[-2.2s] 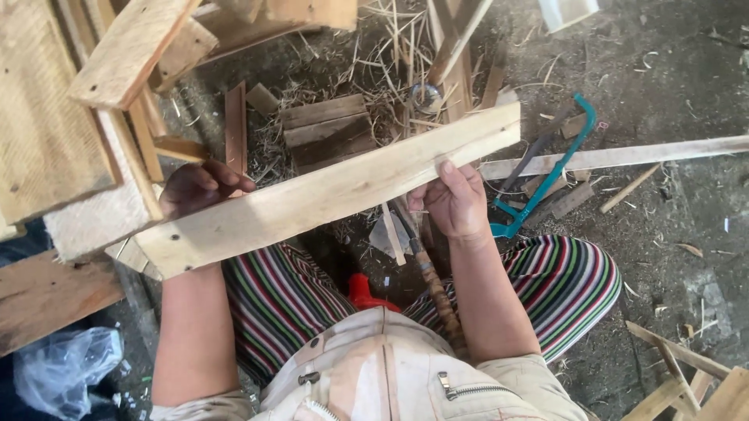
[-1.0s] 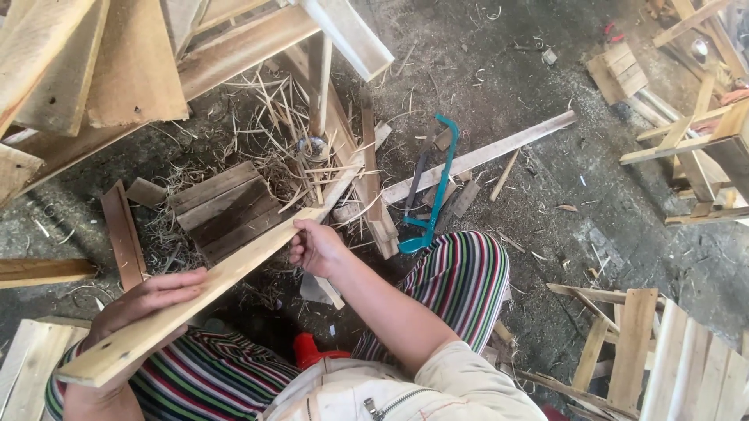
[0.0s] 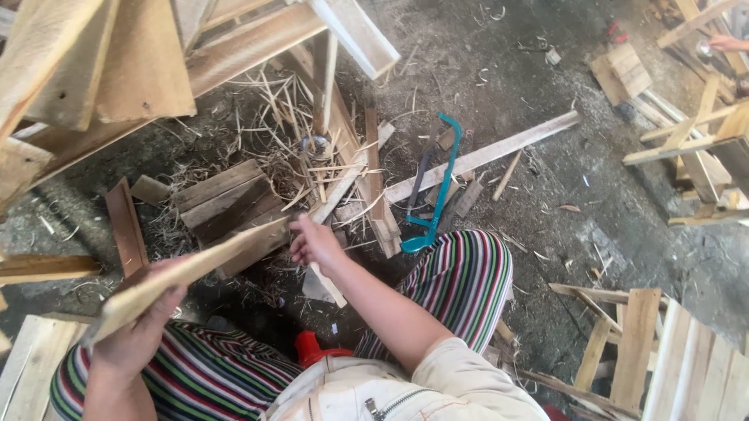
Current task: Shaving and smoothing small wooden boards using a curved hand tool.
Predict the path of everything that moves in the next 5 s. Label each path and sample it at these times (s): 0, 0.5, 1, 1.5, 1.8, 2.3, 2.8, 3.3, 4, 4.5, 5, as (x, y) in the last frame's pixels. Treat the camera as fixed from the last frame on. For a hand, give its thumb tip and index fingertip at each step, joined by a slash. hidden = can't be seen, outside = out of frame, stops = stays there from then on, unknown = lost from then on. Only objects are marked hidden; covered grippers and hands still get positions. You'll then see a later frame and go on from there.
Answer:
pale wooden board: (193, 269) (181, 282) (193, 263) (198, 268) (215, 257) (207, 259) (212, 260) (231, 256) (227, 258) (214, 268) (216, 262)
curved billhook knife: hidden (293, 239) (302, 305) (274, 288) (255, 286) (257, 283) (262, 281) (278, 275) (271, 282) (273, 298) (267, 293)
left hand: (180, 293)/(183, 262) (166, 299)/(163, 281) (199, 269)/(171, 255) (208, 267)/(206, 263) (218, 261)/(222, 256) (220, 258)/(221, 249) (227, 260)/(224, 246) (232, 261)/(232, 257) (229, 267)/(224, 255) (216, 276)/(217, 251) (226, 262)/(222, 252)
right hand: (301, 217)/(287, 226) (307, 257)/(305, 242) (286, 296)/(277, 273) (258, 299)/(244, 255) (244, 282)/(221, 240) (246, 289)/(221, 242) (249, 294)/(227, 242) (261, 289)/(267, 300) (258, 289)/(240, 249) (267, 309)/(230, 251) (262, 302)/(229, 245)

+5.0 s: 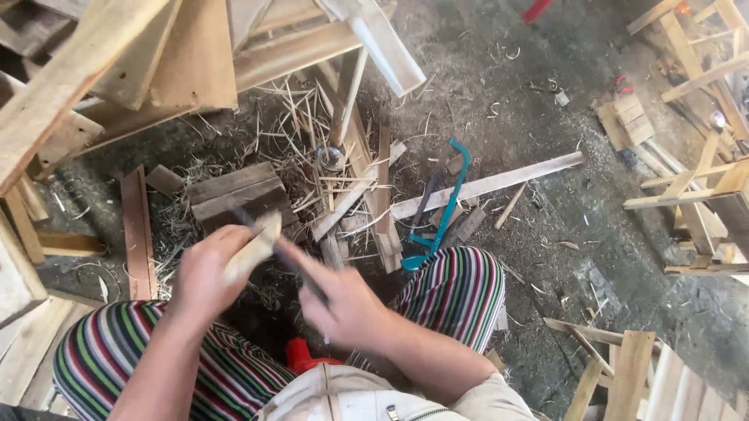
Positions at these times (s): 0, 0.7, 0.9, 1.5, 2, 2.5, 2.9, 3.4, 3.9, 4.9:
pale wooden board: (253, 249) (273, 233) (281, 246) (281, 220) (260, 228) (252, 243) (241, 244) (241, 248) (253, 237) (243, 235)
curved billhook knife: (314, 287) (324, 263) (337, 294) (321, 262) (341, 272) (345, 278) (315, 264) (311, 265) (307, 259) (317, 253)
left hand: (264, 251)/(259, 239) (265, 251)/(264, 234) (269, 252)/(270, 232) (272, 240)/(267, 234) (253, 245)/(249, 237) (249, 249)/(250, 239) (246, 247)/(245, 238) (253, 249)/(248, 242) (251, 255)/(242, 244) (249, 249)/(233, 249)
right hand: (307, 295)/(283, 235) (315, 274)/(298, 253) (325, 306)/(308, 250) (315, 255)/(306, 238) (322, 274)/(301, 268) (324, 288)/(303, 288) (303, 267)/(288, 279) (297, 274)/(288, 283) (301, 263)/(303, 263) (305, 253)/(295, 257)

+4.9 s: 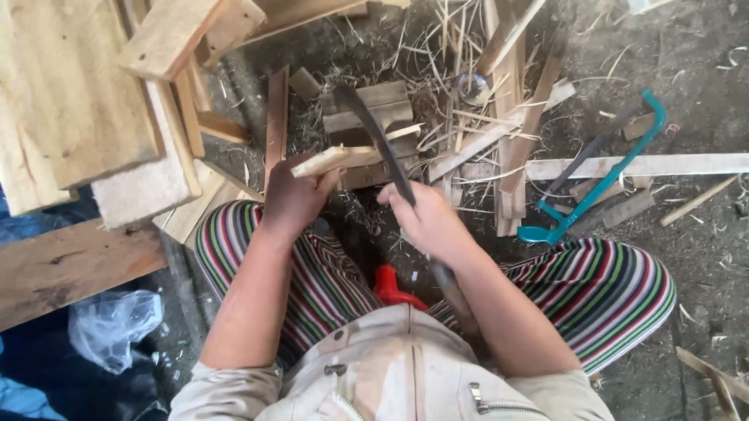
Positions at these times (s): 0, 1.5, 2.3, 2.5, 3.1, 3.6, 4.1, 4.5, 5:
curved billhook knife: (408, 199) (396, 199) (393, 201) (408, 236) (402, 236) (409, 193) (414, 187) (398, 190) (401, 190)
right hand: (395, 195)/(383, 196) (392, 203)/(397, 204) (389, 203)/(381, 204) (399, 235)/(381, 234) (392, 234)/(382, 228) (399, 195)/(392, 196) (404, 190)/(401, 193) (395, 197)/(390, 201) (399, 195)/(401, 198)

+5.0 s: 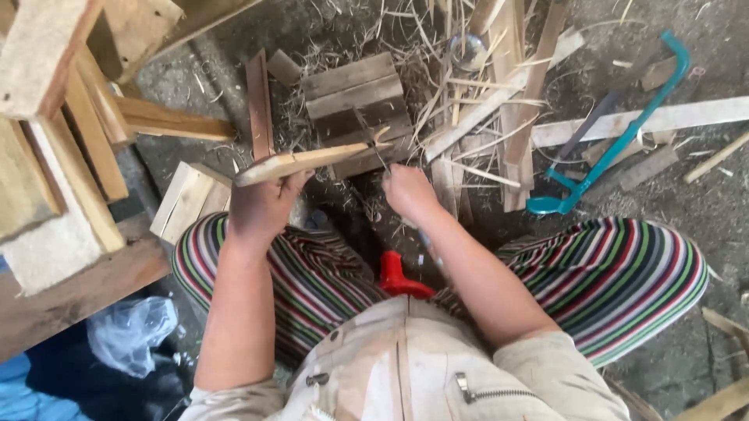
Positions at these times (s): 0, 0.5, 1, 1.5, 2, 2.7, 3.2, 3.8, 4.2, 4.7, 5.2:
pale wooden board: (307, 160) (312, 158) (310, 149) (308, 162) (308, 165) (313, 189) (313, 187) (315, 172) (302, 162) (292, 166) (371, 113)
curved billhook knife: (391, 175) (399, 175) (391, 180) (367, 184) (358, 190) (389, 175) (384, 184) (385, 179) (384, 176) (407, 177) (479, 189)
left hand: (312, 172)/(298, 168) (306, 171)/(294, 164) (298, 162)/(285, 157) (309, 171)/(293, 168) (315, 177)/(295, 169) (314, 197)/(319, 179) (307, 199)/(314, 177) (308, 186)/(308, 168) (293, 169)/(292, 176) (300, 175)/(289, 175) (358, 141)/(351, 142)
right hand: (390, 182)/(393, 184) (399, 182)/(404, 183) (390, 184)/(389, 186) (373, 194)/(378, 194) (357, 197)/(362, 194) (391, 190)/(395, 195) (382, 190)/(386, 197) (386, 195)/(391, 194) (388, 193)/(389, 193) (393, 181)/(399, 177) (450, 185)/(446, 135)

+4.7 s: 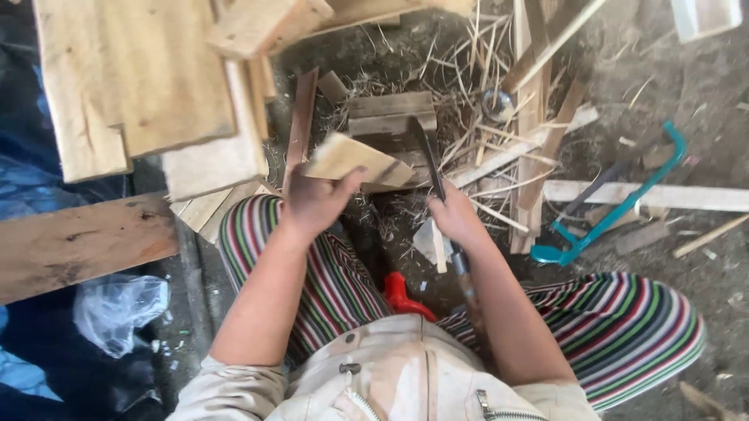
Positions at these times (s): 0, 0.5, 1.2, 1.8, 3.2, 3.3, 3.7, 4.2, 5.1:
pale wooden board: (357, 161) (428, 131) (501, 125) (493, 157) (444, 161) (442, 160) (442, 159) (440, 162) (438, 167)
curved billhook knife: (441, 196) (531, 208) (546, 219) (550, 232) (488, 205) (485, 205) (482, 206) (476, 216) (462, 208)
left hand: (365, 170)/(349, 169) (411, 154)/(402, 154) (500, 98)/(511, 84) (497, 104)/(504, 97) (419, 171)/(418, 168) (419, 171)/(418, 167) (418, 171)/(417, 167) (483, 121)/(527, 71) (509, 118)/(476, 121)
right hand: (429, 197)/(433, 196) (506, 201)/(509, 158) (533, 210)/(530, 186) (533, 219)/(532, 195) (465, 200)/(469, 207) (465, 200)/(470, 213) (457, 200)/(462, 214) (459, 214)/(465, 177) (446, 214)/(454, 170)

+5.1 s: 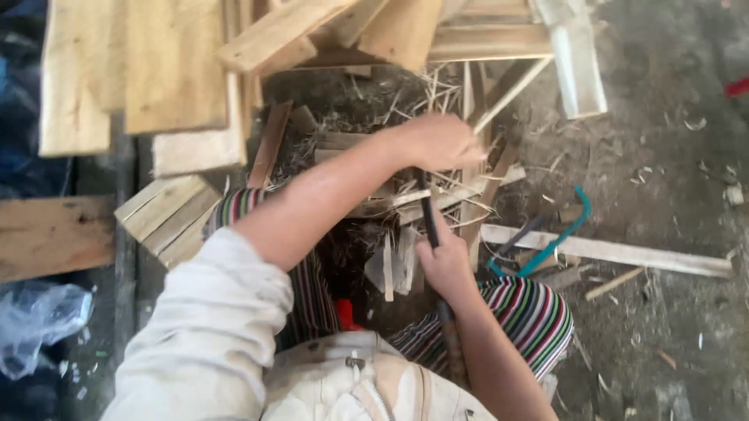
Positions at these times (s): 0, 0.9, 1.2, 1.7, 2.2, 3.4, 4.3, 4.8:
pale wooden board: (412, 198) (363, 274) (361, 258) (361, 178) (361, 191) (361, 196) stops
curved billhook knife: (432, 236) (408, 242) (448, 228) (399, 235) (382, 233) (389, 231) (387, 245) (377, 242)
left hand: (477, 160)/(448, 160) (355, 287)/(365, 273) (355, 302)/(351, 287) (363, 187)/(354, 181) (363, 201)/(356, 189) (358, 211)/(347, 198) (359, 208)/(354, 204) (356, 213)/(347, 206)
right hand: (418, 240)/(426, 201) (399, 238)/(410, 202) (432, 221)/(448, 180) (388, 229)/(385, 238) (377, 231)/(383, 242) (381, 229)/(380, 240) (381, 247)/(387, 249) (377, 249)/(383, 248)

